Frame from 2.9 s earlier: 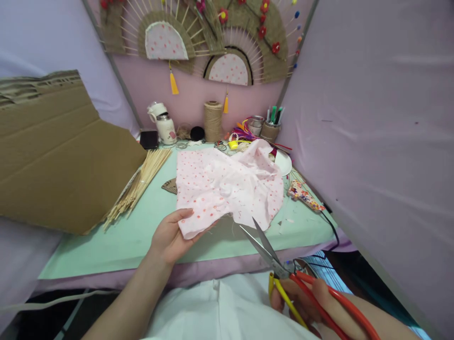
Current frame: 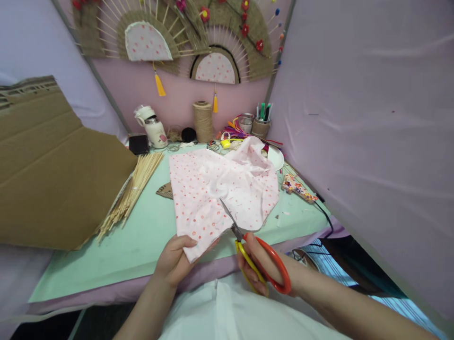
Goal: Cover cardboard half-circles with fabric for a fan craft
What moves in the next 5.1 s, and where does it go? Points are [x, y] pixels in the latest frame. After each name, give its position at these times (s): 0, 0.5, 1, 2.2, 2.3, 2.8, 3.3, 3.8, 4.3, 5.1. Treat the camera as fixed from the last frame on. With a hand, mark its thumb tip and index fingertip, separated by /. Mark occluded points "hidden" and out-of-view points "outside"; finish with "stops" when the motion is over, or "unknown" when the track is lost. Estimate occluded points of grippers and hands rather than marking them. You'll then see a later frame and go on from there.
scissors with red and yellow handles: [241, 239] [242, 237] [240, 237] [239, 233] [240, 234] [239, 237] [239, 239] [234, 227] [235, 227] [238, 229]
left hand: [197, 244]/[200, 211] [197, 245]/[201, 211] [197, 244]/[201, 212] [199, 246]/[202, 212] [199, 246]/[202, 212] [196, 241]/[201, 212] [195, 242]/[200, 212] [196, 243]/[202, 213] [196, 245]/[203, 214] [177, 207]/[197, 201]
right hand: [248, 231]/[241, 266] [247, 237]/[239, 268] [245, 237]/[244, 271] [242, 226]/[239, 260] [241, 228]/[240, 262] [241, 233]/[243, 267] [248, 228]/[240, 269] [236, 215]/[228, 254] [237, 220]/[233, 252] [238, 225]/[245, 259]

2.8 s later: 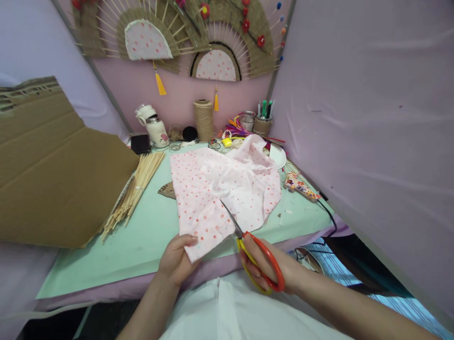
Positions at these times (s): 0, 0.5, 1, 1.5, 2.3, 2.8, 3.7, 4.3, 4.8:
scissors with red and yellow handles: [241, 235] [241, 238] [236, 226] [237, 225] [240, 228] [237, 228] [235, 225] [235, 224] [231, 216]
left hand: [198, 240]/[203, 211] [197, 240]/[202, 210] [198, 242]/[204, 212] [199, 244]/[205, 213] [179, 206]/[198, 200] [191, 203]/[199, 198] [189, 209]/[196, 196] stops
right hand: [244, 232]/[245, 266] [251, 227]/[242, 268] [238, 213]/[230, 253] [239, 219]/[236, 251] [240, 224]/[247, 258] [241, 223]/[236, 252] [234, 211]/[239, 251] [234, 215]/[241, 251] [231, 200]/[233, 236]

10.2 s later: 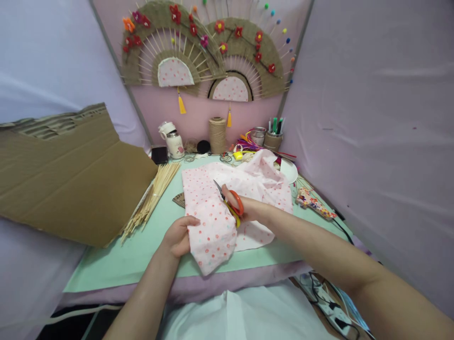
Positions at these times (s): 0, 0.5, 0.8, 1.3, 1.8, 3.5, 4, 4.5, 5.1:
scissors with red and yellow handles: [227, 198] [224, 193] [225, 193] [224, 196] [223, 196] [220, 193] [220, 195] [220, 195] [217, 191]
left hand: [200, 224]/[214, 209] [200, 225]/[214, 209] [201, 225]/[216, 209] [185, 186]/[178, 192] [196, 182]/[184, 175] [190, 176]/[195, 172] unknown
right hand: [222, 184]/[218, 212] [217, 180]/[220, 202] [217, 182]/[218, 202] [217, 185]/[223, 204] [217, 185]/[223, 204] [216, 183]/[218, 205] stops

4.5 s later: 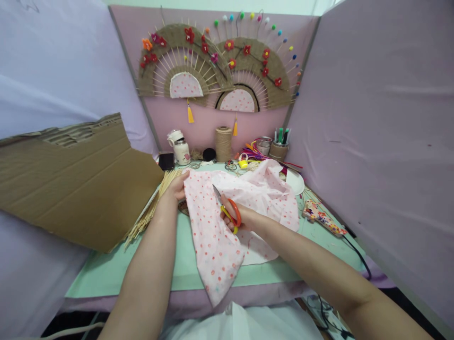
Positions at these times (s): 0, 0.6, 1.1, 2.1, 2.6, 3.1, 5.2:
scissors with red and yellow handles: [224, 204] [222, 200] [218, 195] [217, 194] [215, 191] [215, 190] [214, 183]
left hand: [192, 172]/[199, 172] [188, 175]/[197, 174] [189, 176]/[198, 175] [187, 176]/[197, 174] stops
right hand: [223, 194]/[222, 215] [221, 189]/[219, 213] [217, 185]/[215, 207] [217, 180]/[212, 205] [214, 179]/[211, 201] [214, 178]/[211, 201] [213, 168]/[212, 191]

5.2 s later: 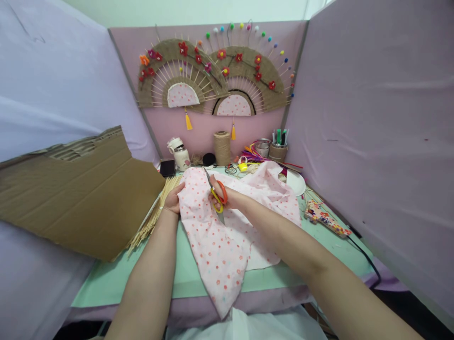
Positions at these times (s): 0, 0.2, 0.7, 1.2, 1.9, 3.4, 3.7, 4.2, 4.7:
scissors with red and yellow handles: [214, 188] [213, 188] [215, 183] [213, 185] [211, 187] [209, 181] [226, 178] [250, 177] [287, 88]
large pink dotted fabric: [244, 212] [244, 211] [244, 212] [243, 212] [246, 213] [256, 212] [256, 213] [253, 213] [249, 151]
left hand: [185, 185]/[199, 182] [185, 186]/[198, 182] [187, 186]/[199, 183] [186, 187]/[198, 184] [181, 183]/[192, 179] [179, 183]/[190, 179] [177, 183]/[188, 178] [188, 177]/[186, 174] unknown

